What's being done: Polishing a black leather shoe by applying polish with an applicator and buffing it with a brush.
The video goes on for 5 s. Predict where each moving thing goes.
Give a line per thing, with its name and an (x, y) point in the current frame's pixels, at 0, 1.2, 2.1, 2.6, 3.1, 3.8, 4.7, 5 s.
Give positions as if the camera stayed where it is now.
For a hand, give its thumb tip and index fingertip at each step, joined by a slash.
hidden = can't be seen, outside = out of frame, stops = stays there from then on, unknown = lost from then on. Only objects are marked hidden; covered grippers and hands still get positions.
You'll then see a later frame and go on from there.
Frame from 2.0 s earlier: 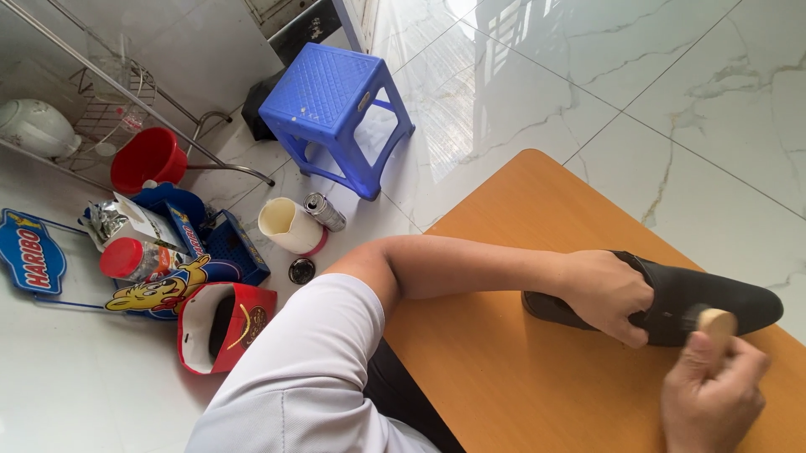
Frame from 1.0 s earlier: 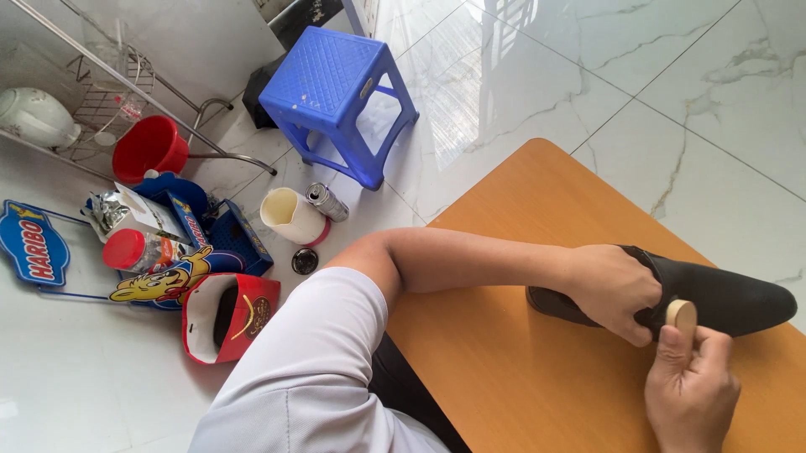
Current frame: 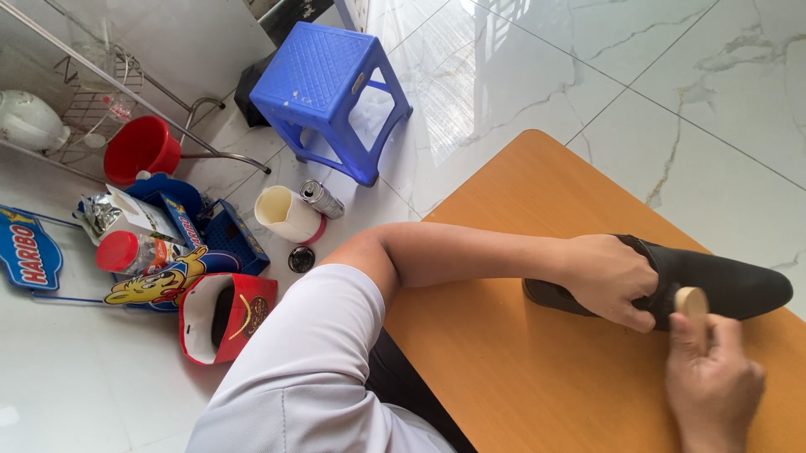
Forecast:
small wooden shoe brush: (693, 311) (747, 312) (776, 396) (712, 391) (791, 364) (671, 320) (709, 312) (704, 314)
left hand: (642, 321)/(606, 300) (661, 275)/(614, 279) (667, 293)/(609, 289) (670, 304)/(609, 301) (666, 298)/(604, 293) (670, 271)/(641, 304) (678, 295)/(610, 296) (681, 304)/(604, 295)
right hand: (676, 316)/(700, 335) (741, 317)/(742, 343) (732, 356)/(741, 361) (674, 349)/(679, 366) (755, 324)/(759, 385) (691, 327)/(682, 341) (736, 322)/(724, 336) (734, 326)/(726, 329)

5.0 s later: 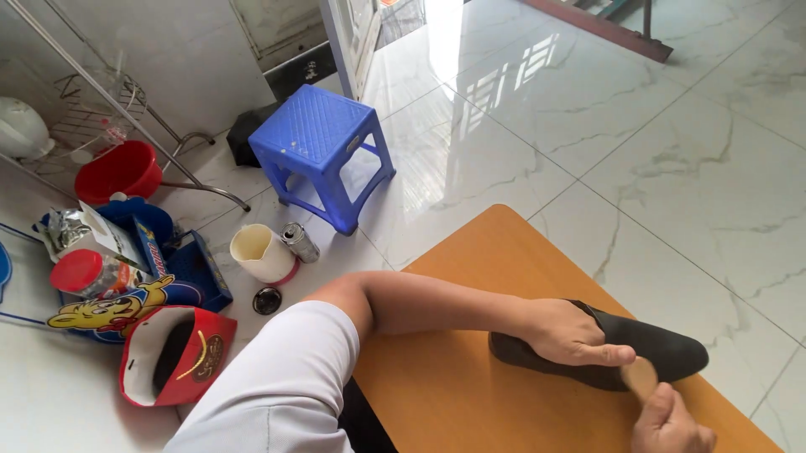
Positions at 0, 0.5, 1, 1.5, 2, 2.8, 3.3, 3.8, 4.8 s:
black leather shoe: (609, 341) (607, 339) (609, 353) (603, 349) (601, 346) (602, 348) (609, 349) (607, 348) (600, 365)
small wooden shoe brush: (641, 379) (658, 387) (653, 401) (694, 395) (624, 377) (692, 374) (669, 362) (708, 366) (710, 402)
left hand: (620, 357)/(560, 350) (594, 346)/(560, 341) (597, 355)/(561, 347) (603, 371)/(550, 350) (589, 363)/(555, 352) (592, 362)/(551, 349) (600, 366)/(557, 352) (599, 362)/(556, 347) (597, 358)/(552, 338)
right hand: (665, 390)/(660, 394) (679, 396)/(671, 396) (670, 406)/(680, 423) (717, 404)/(708, 412) (642, 387)/(635, 413) (694, 399)/(708, 396) (679, 387)/(689, 383) (727, 401)/(725, 386) (723, 444)/(716, 415)

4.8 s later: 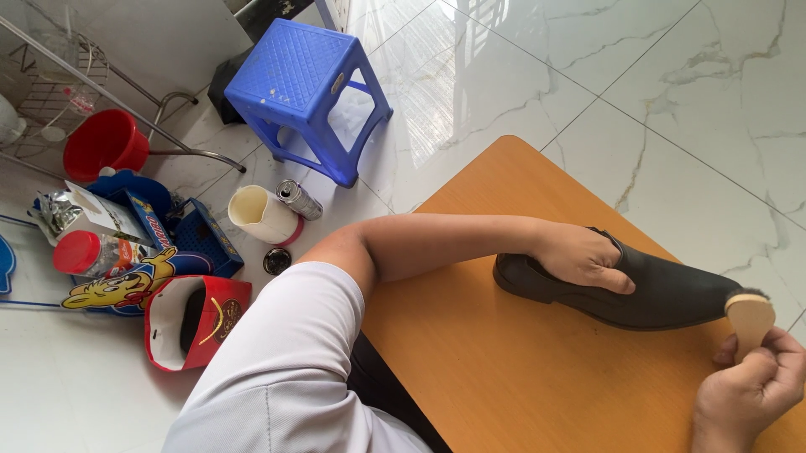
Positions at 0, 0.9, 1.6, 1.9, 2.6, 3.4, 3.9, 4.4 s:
black leather shoe: (630, 292) (632, 293) (633, 288) (633, 286) (615, 286) (616, 271) (628, 281) (626, 274)
small wooden shoe brush: (749, 320) (725, 338) (695, 341) (694, 342) (665, 335) (632, 327) (672, 332) (700, 303)
left hand: (627, 285)/(576, 268) (636, 281)/(590, 283) (633, 291)/(580, 279) (636, 287)/(583, 276) (617, 283)/(572, 275) (615, 289)/(569, 280) (618, 296)/(577, 282) (626, 289)/(567, 267)
right hand: (762, 361)/(755, 332) (753, 334)/(734, 353) (732, 337)/(722, 352) (733, 337)/(726, 352) (695, 332)/(689, 338) (657, 319)/(652, 328) (706, 329)/(700, 347) (738, 307)/(721, 313)

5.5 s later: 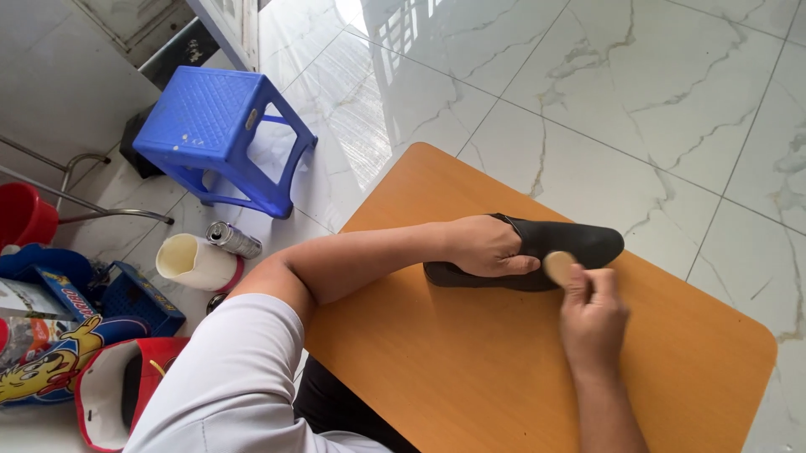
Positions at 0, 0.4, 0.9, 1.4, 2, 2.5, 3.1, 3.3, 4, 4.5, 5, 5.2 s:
black leather shoe: (529, 249) (537, 250) (550, 255) (550, 254) (549, 252) (551, 250) (555, 246) stops
small wooden shoe brush: (562, 269) (578, 270) (619, 269) (584, 279) (549, 292) (574, 287) (546, 283) (575, 277) (576, 279) (584, 278) (581, 273) (547, 285)
left hand: (530, 265)/(487, 260) (542, 265)/(487, 258) (557, 268)/(501, 262) (554, 267)/(497, 257) (552, 265)/(498, 258) (553, 260)/(498, 255) (553, 258)/(499, 252) (554, 257)/(499, 252) (555, 257)/(500, 254) (558, 256)/(503, 252) (554, 252)/(498, 250) (551, 248)/(510, 252)
right hand: (576, 270)/(580, 286) (597, 267)/(596, 286) (643, 268)/(634, 284) (598, 275)/(603, 294) (557, 290)/(570, 299) (578, 286)/(594, 290) (547, 279)/(564, 284) (583, 274)/(598, 280) (586, 275)/(599, 284) (591, 274)/(606, 286) (586, 273)/(604, 284) (555, 282)/(572, 289)

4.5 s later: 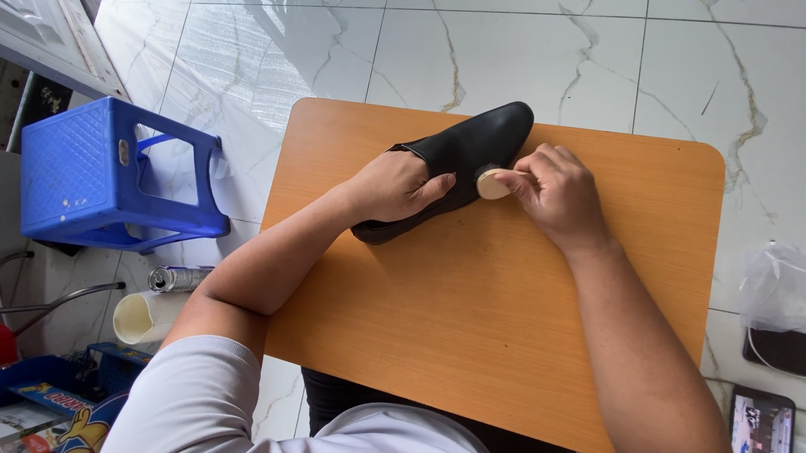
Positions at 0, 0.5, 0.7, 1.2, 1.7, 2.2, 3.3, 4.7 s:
black leather shoe: (450, 165) (449, 163) (454, 162) (446, 168) (435, 163) (438, 163) (444, 172) (456, 184)
small wooden shoe brush: (495, 182) (488, 180) (462, 206) (487, 191) (495, 186) (480, 200) (473, 206) (475, 209)
left hand: (454, 175)/(406, 194) (450, 172)/(400, 194) (446, 169)/(416, 190) (434, 163)/(400, 184) (416, 153)/(430, 162) (421, 153)/(435, 165) (444, 190)/(398, 206) (443, 176)/(455, 186)
right hand: (497, 176)/(521, 180) (490, 178)/(515, 180) (466, 201)/(488, 199) (493, 189)/(508, 190) (500, 182)/(518, 186) (486, 196)/(504, 194) (476, 199)/(496, 197) (487, 192)/(503, 200)

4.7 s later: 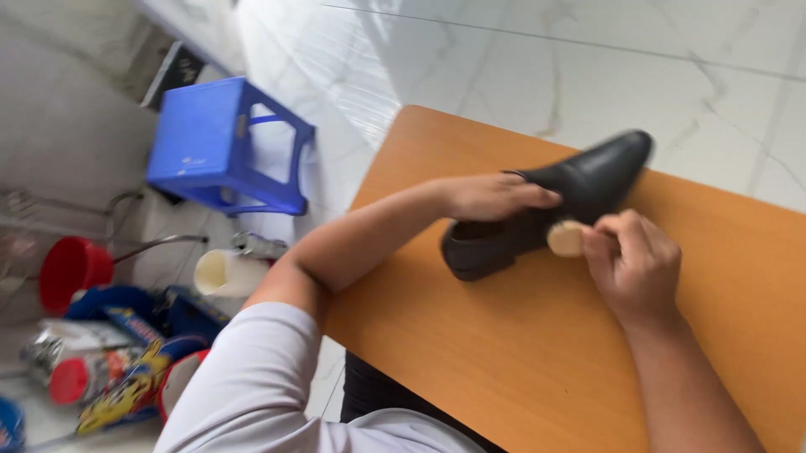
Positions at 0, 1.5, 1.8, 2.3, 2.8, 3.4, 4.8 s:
small wooden shoe brush: (568, 238) (561, 245) (569, 229) (549, 242) (552, 236) (610, 207) (552, 239)
left hand: (546, 197)/(549, 209) (553, 195)/(545, 223) (545, 178)/(530, 209) (561, 173)/(538, 206) (550, 175)/(531, 197) (554, 169)/(548, 202) (549, 180)/(558, 195)
right hand: (586, 223)/(602, 235) (574, 234)/(592, 240) (589, 222)/(596, 231) (565, 233)/(583, 240) (562, 228)/(585, 234) (639, 198)/(636, 212) (576, 228)/(582, 242)

